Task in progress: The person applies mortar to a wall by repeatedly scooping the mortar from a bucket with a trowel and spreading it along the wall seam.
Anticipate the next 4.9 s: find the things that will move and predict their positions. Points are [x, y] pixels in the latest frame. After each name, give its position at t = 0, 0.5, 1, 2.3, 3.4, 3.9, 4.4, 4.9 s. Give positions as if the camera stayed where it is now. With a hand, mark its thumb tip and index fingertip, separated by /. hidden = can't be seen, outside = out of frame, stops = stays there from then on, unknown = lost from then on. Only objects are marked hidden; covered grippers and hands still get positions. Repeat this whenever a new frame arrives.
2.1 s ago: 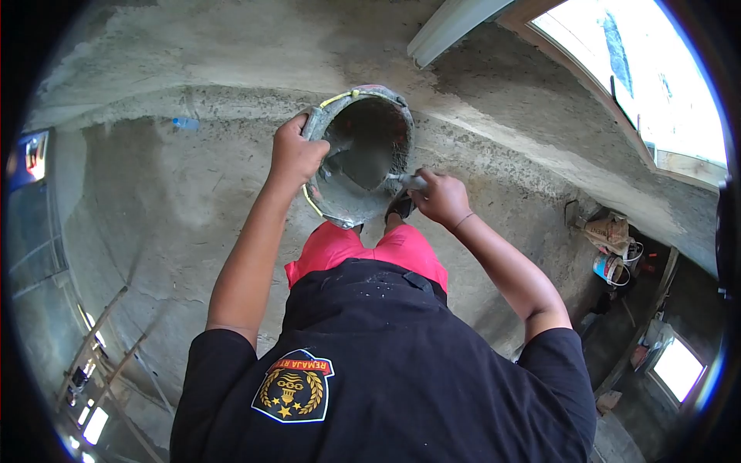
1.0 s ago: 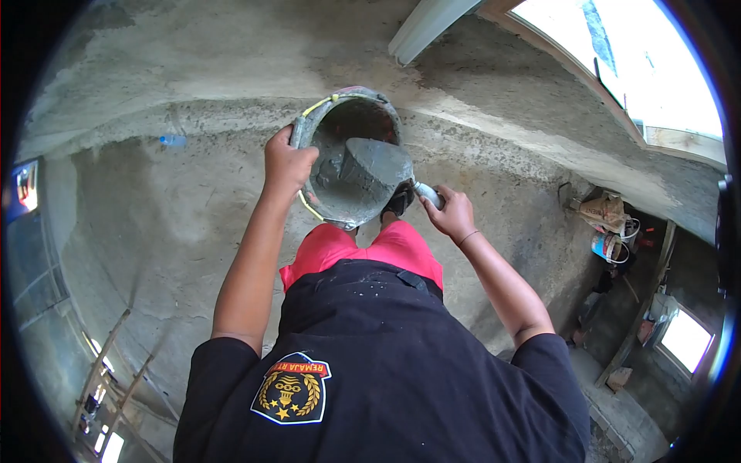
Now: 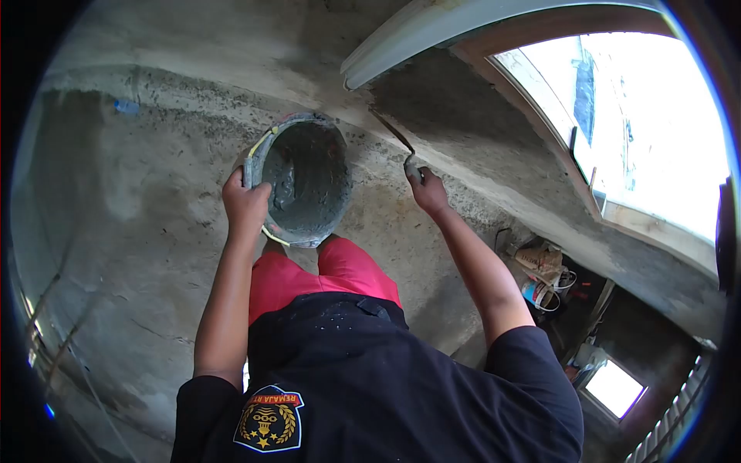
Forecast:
mortar bucket with yellow handle: [299, 179] [299, 180] [295, 183] [295, 179] [295, 182] [297, 187] [301, 219] [299, 254]
metal trowel: [402, 140] [407, 123] [420, 128] [409, 115] [415, 116] [428, 159] [360, 206] [355, 234]
left hand: [263, 183]/[261, 177] [265, 189]/[262, 178] [266, 190]/[262, 181] [265, 189]/[261, 182] [262, 188]/[259, 175] [261, 185]/[260, 173] [258, 198]/[265, 176] [251, 224]/[263, 200]
right hand: [407, 174]/[416, 173] [416, 146]/[417, 146] [420, 140]/[429, 153] [413, 131]/[423, 140] [423, 131]/[436, 146] [438, 200]/[451, 201] [394, 236]/[399, 218] [396, 269]/[400, 252]

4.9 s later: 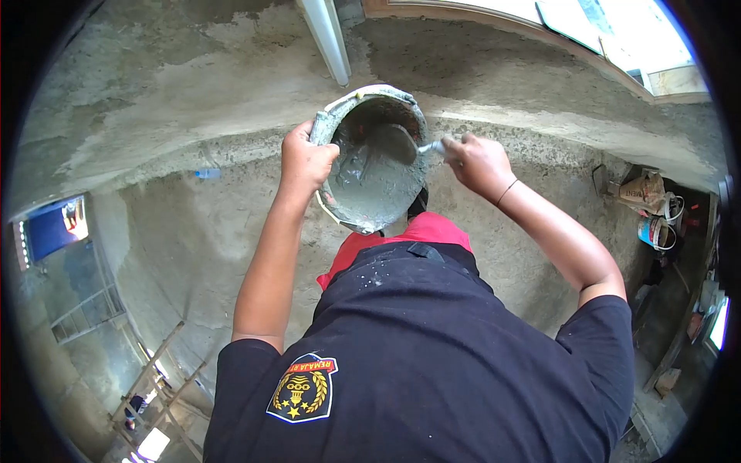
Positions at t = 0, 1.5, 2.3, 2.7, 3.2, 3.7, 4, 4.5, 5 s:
mortar bucket with yellow handle: [369, 159] [360, 155] [372, 143] [371, 131] [381, 135] [413, 147] [431, 153] [410, 164] [403, 158]
metal trowel: [410, 147] [346, 147] [391, 128] [371, 110] [393, 128] [430, 139] [420, 127] [422, 137] [415, 146]
left hand: [332, 148]/[334, 132] [308, 145]/[313, 120] [319, 133]/[320, 118] [329, 131]/[326, 120] [334, 134]/[331, 130] [367, 145]/[367, 134] [392, 139]/[392, 128] [372, 147]/[371, 137] [363, 150]/[363, 139]
right hand: [452, 161]/[448, 148] [400, 175]/[395, 154] [425, 154]/[430, 141] [415, 143]/[408, 121] [426, 158]/[419, 148] [461, 165]/[451, 149] [463, 167]/[449, 141] [462, 174]/[445, 153] [440, 184]/[433, 160]

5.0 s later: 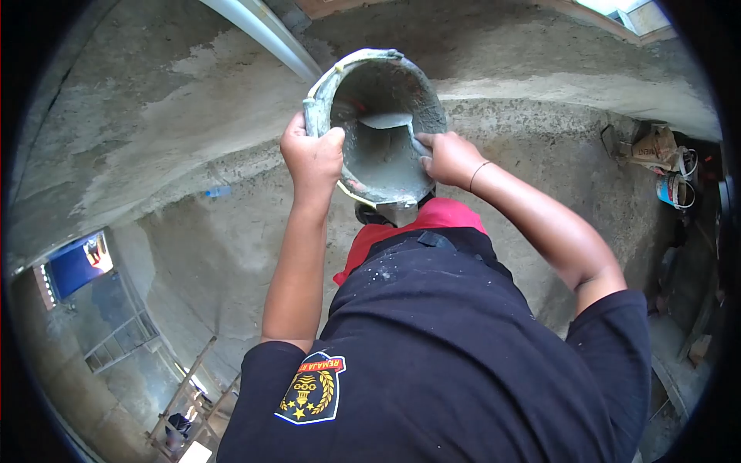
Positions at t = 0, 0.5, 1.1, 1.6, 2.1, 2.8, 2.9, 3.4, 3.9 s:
mortar bucket with yellow handle: [377, 133] [369, 126] [360, 128] [353, 134] [352, 135] [353, 134] [354, 133] [348, 132] [345, 130]
metal trowel: [398, 124] [392, 134] [362, 114] [349, 149] [365, 163] [352, 149] [366, 159] [343, 135] [332, 137]
left hand: [333, 132]/[332, 122] [321, 127]/[321, 115] [306, 134]/[305, 120] [301, 141]/[298, 124] [290, 147]/[289, 125] [296, 144]/[295, 122] [296, 144]/[294, 122] [294, 141]/[294, 118] [290, 138]/[291, 114]
right hand: [432, 159]/[421, 136] [420, 168]/[413, 144] [395, 161]/[386, 136] [396, 182]/[381, 160] [408, 190]/[388, 169] [404, 181]/[382, 161] [411, 184]/[389, 166] [410, 160]/[384, 145] [407, 148]/[375, 142]

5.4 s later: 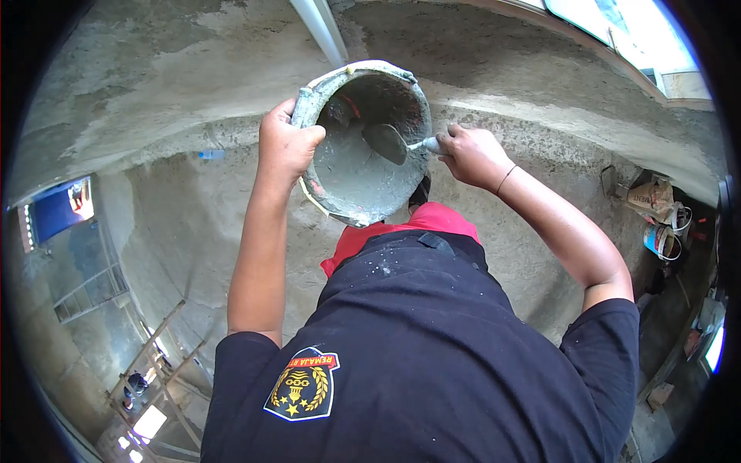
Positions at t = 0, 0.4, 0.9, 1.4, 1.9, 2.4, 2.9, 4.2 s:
mortar bucket with yellow handle: [362, 142] [360, 139] [357, 137] [354, 142] [350, 148] [349, 138] [353, 130] [336, 139]
metal trowel: [401, 145] [406, 150] [406, 154] [413, 157] [411, 157] [413, 138] [410, 118] [438, 84]
left hand: [317, 129]/[318, 116] [310, 135]/[314, 116] [316, 136]/[315, 125] [313, 148]/[312, 141] [313, 156]/[309, 151] [325, 149]/[321, 148] [335, 143]/[332, 141] [324, 150]/[321, 148]
right hand: [447, 156]/[451, 147] [449, 166]/[454, 158] [447, 176]/[454, 164] [445, 184]/[454, 173] [443, 183]/[454, 174] [442, 164]/[449, 152] [436, 145]/[443, 134] [459, 105]/[454, 94]

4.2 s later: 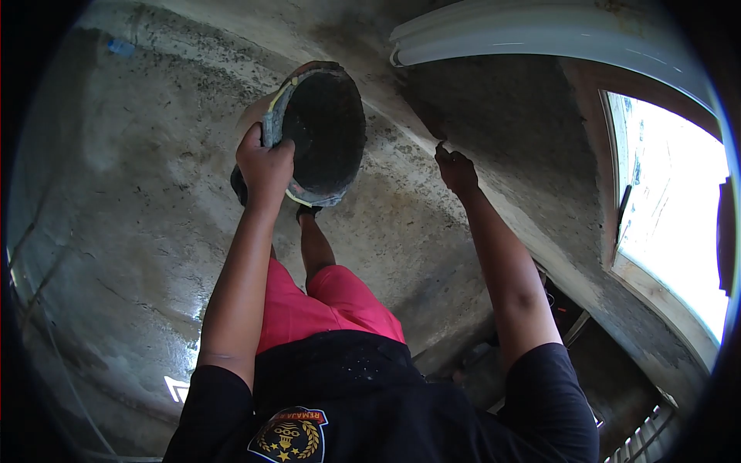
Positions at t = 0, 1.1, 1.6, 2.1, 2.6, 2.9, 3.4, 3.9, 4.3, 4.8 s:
mortar bucket with yellow handle: [308, 134] [306, 139] [309, 141] [318, 140] [319, 137] [322, 135] [311, 127] [304, 122] [293, 125] [284, 138]
metal trowel: [432, 124] [429, 137] [445, 158] [420, 139] [442, 136] [433, 135] [437, 137] [429, 133] [441, 147] [436, 154]
left hand: [284, 140]/[279, 134] [282, 145]/[277, 142] [283, 145]/[278, 140] [286, 144]/[284, 137] [289, 142]/[285, 137] [288, 139]/[285, 133] [280, 131]/[278, 125] [275, 123]/[273, 115] [267, 127]/[266, 118] [253, 140]/[255, 128]
right hand: [437, 157]/[439, 143] [433, 172]/[438, 163] [442, 193]/[452, 194] [425, 171]/[430, 163] [445, 170]/[454, 176] [440, 172]/[445, 170] [444, 177]/[452, 181] [432, 170]/[444, 181] [433, 183]/[441, 196] [430, 180]/[437, 196]

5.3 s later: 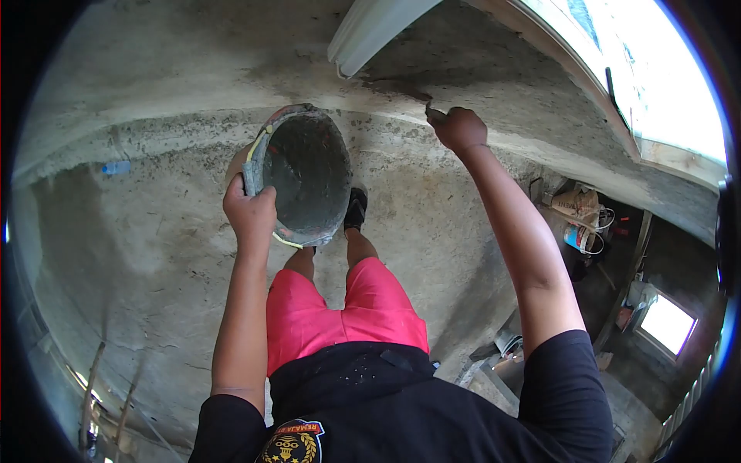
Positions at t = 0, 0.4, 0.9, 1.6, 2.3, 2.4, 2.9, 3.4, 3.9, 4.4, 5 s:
mortar bucket with yellow handle: [296, 175] [305, 190] [327, 208] [366, 214] [359, 208] [357, 208] [345, 193] [327, 182] [319, 155] [314, 154] [290, 172]
metal trowel: [413, 97] [450, 146] [392, 195] [369, 202] [384, 207] [383, 208] [379, 199] [377, 181] [377, 150] [391, 118] [407, 98]
left hand: [266, 188]/[262, 180] [267, 194]/[262, 184] [275, 209]/[272, 193] [309, 213]/[304, 195] [304, 208]/[299, 196] [305, 207]/[299, 195] [298, 200]/[292, 189] [288, 189]/[286, 180] [288, 168]/[285, 156] [289, 163]/[284, 156] [269, 180]/[266, 175]
right hand: [432, 120]/[449, 125] [456, 193]/[458, 200] [426, 237]/[438, 216] [413, 217]/[416, 201] [426, 232]/[425, 213] [428, 232]/[427, 214] [421, 227]/[423, 209] [411, 212]/[419, 202] [399, 183]/[407, 172] [411, 153]/[422, 151] [425, 131]/[438, 133]

